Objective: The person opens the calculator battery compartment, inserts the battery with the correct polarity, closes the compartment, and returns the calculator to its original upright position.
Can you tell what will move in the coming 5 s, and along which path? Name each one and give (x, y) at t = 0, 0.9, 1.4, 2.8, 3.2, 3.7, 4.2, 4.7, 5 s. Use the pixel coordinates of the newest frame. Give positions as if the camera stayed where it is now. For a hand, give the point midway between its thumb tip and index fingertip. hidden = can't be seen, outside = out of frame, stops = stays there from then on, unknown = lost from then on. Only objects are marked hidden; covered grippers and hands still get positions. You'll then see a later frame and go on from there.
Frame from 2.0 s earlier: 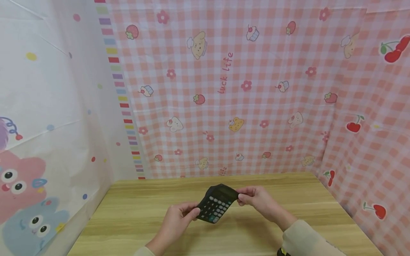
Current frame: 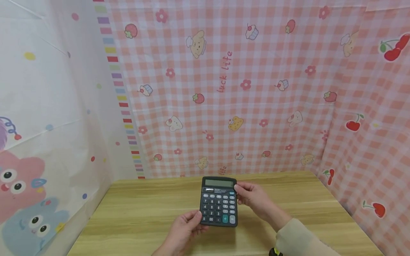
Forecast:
black desktop calculator: (219, 202) (215, 197) (217, 198) (243, 188) (261, 185) (278, 187) (280, 191) (278, 192) (277, 193)
left hand: (204, 208) (203, 207) (208, 210) (206, 213) (212, 219) (215, 222) (215, 224) (219, 228) (222, 234)
right hand: (230, 184) (229, 209) (232, 206) (258, 196) (274, 194) (288, 195) (291, 198) (289, 199) (288, 201)

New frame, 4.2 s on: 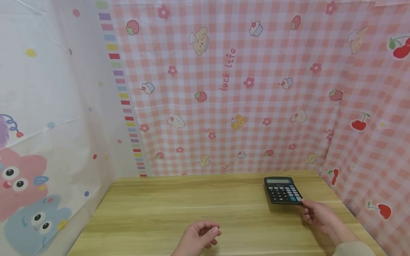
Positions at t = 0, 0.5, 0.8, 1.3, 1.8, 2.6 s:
left hand: (217, 223) (221, 227) (224, 234) (226, 240) stops

